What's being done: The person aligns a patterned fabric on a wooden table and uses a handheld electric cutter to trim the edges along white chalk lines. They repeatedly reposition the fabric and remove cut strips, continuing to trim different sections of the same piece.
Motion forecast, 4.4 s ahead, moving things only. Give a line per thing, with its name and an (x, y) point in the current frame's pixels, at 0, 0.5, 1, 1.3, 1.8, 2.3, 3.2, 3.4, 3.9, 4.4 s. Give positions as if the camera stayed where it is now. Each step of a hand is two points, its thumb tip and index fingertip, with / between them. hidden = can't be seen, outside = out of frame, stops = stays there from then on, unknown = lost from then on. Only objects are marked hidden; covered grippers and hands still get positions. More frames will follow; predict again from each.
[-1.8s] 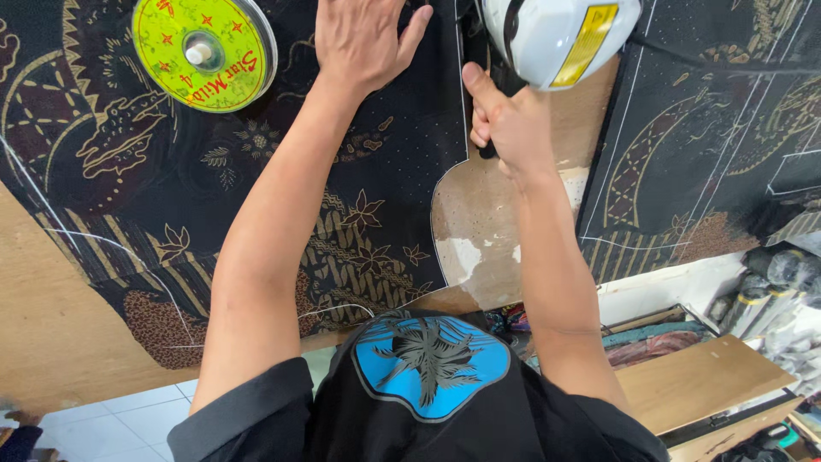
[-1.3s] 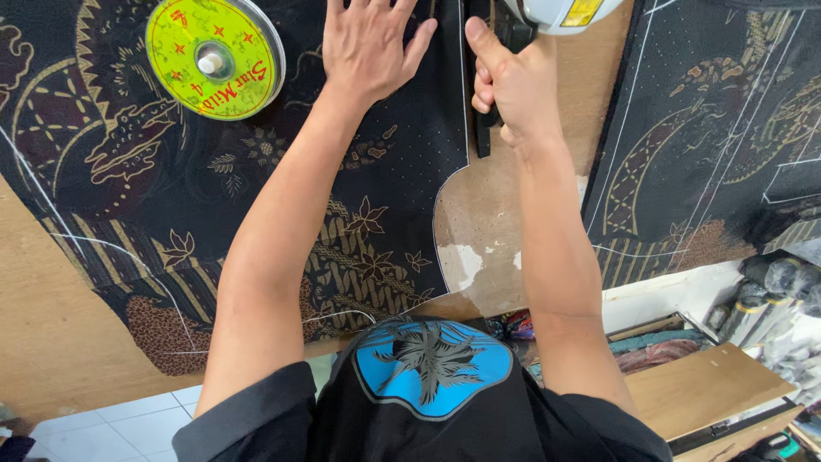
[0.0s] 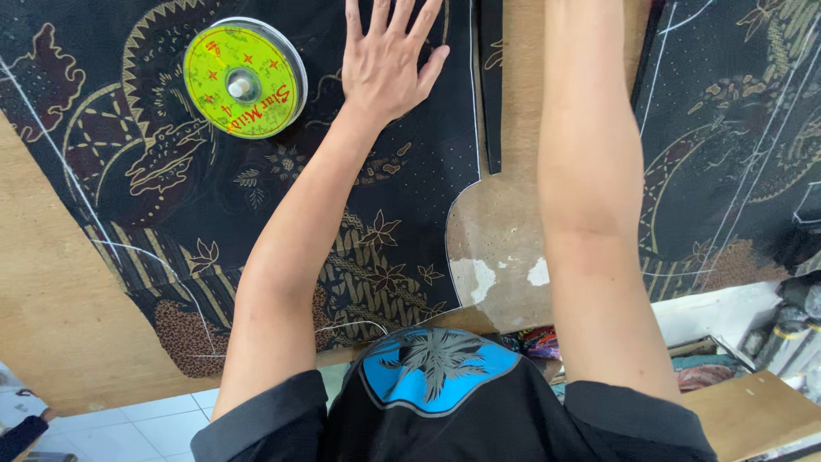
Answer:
white electric fabric cutter: hidden hidden (541, 52) (508, 71) (474, 196) (455, 295) (389, 366) (364, 360) (352, 349) (336, 353)
black fabric strip: (491, 87) (485, 63) (383, 283) (252, 416) outside hidden hidden hidden hidden hidden
left hand: (443, 45)/outside (485, 130)/(498, 79) (345, 264)/(352, 255) (228, 407)/(229, 393) outside (189, 421)/(188, 407) (216, 330)/(231, 314) (229, 327)/(239, 314) (241, 306)/(213, 286) (245, 299)/(218, 281)

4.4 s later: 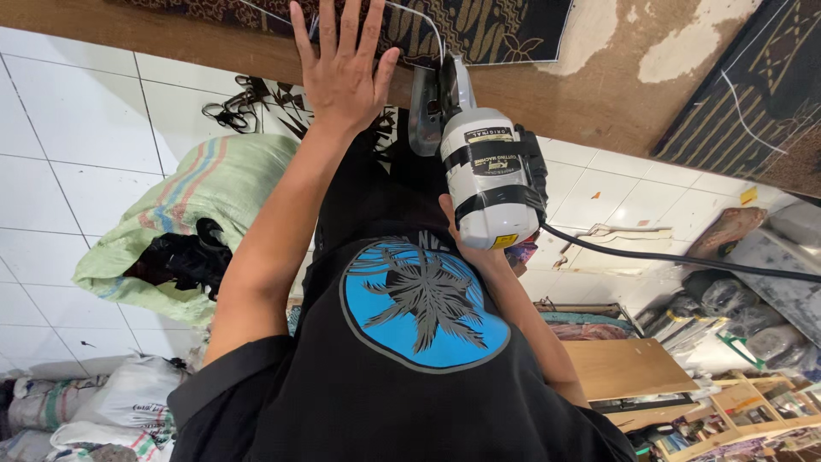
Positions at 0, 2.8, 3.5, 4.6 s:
white electric fabric cutter: (486, 169) (513, 87) (455, 243) (389, 253)
left hand: (390, 47)/outside (316, 60)/(290, 23) outside (376, 96)/(391, 93)
right hand: (440, 198)/(452, 219) (531, 147)/(526, 112) (457, 270)/(459, 257) (358, 271)/(367, 260)

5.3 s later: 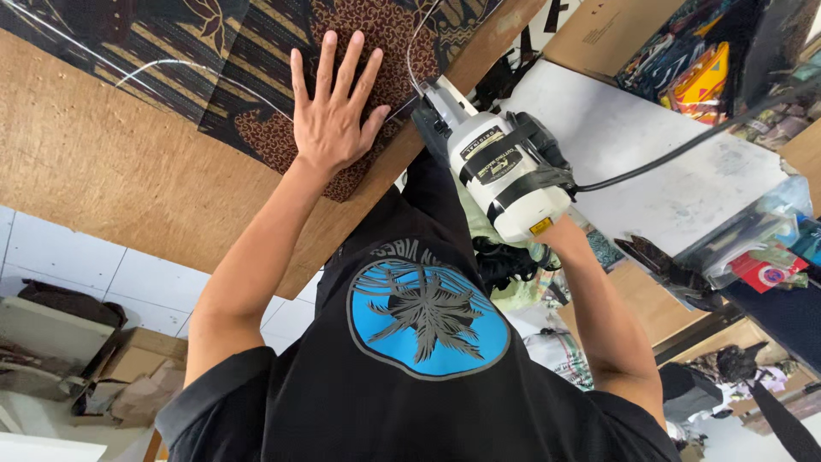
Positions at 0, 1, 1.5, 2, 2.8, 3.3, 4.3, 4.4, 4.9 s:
white electric fabric cutter: (504, 171) (474, 168) (461, 158) (452, 144) (463, 128) (530, 130) outside outside outside
left hand: (388, 106)/(375, 52) (383, 97)/(385, 47) (382, 94)/(386, 43) (383, 90)/(388, 39) (384, 95)/(390, 44) (405, 99)/(407, 50) (501, 124)/(477, 107) (505, 121)/(479, 106) (511, 115)/(487, 102)
right hand: (497, 215)/(497, 178) (449, 215)/(443, 195) (420, 194)/(424, 202) (391, 177)/(405, 198) (387, 155)/(395, 173) (492, 179)/(499, 153) outside outside outside

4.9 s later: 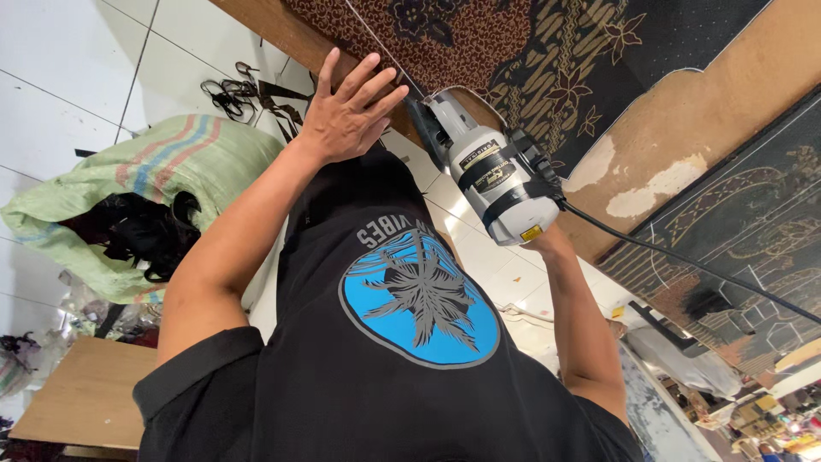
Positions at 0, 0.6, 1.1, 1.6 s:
white electric fabric cutter: (498, 180) (506, 174) (512, 160) (511, 148)
left hand: (385, 120)/(406, 89) (324, 35)/(287, 10) (334, 35)/(314, 26) (338, 35)/(331, 41)
right hand: (504, 227)/(507, 210) (511, 225)/(508, 207) (511, 214)/(510, 193) (506, 202)/(504, 180)

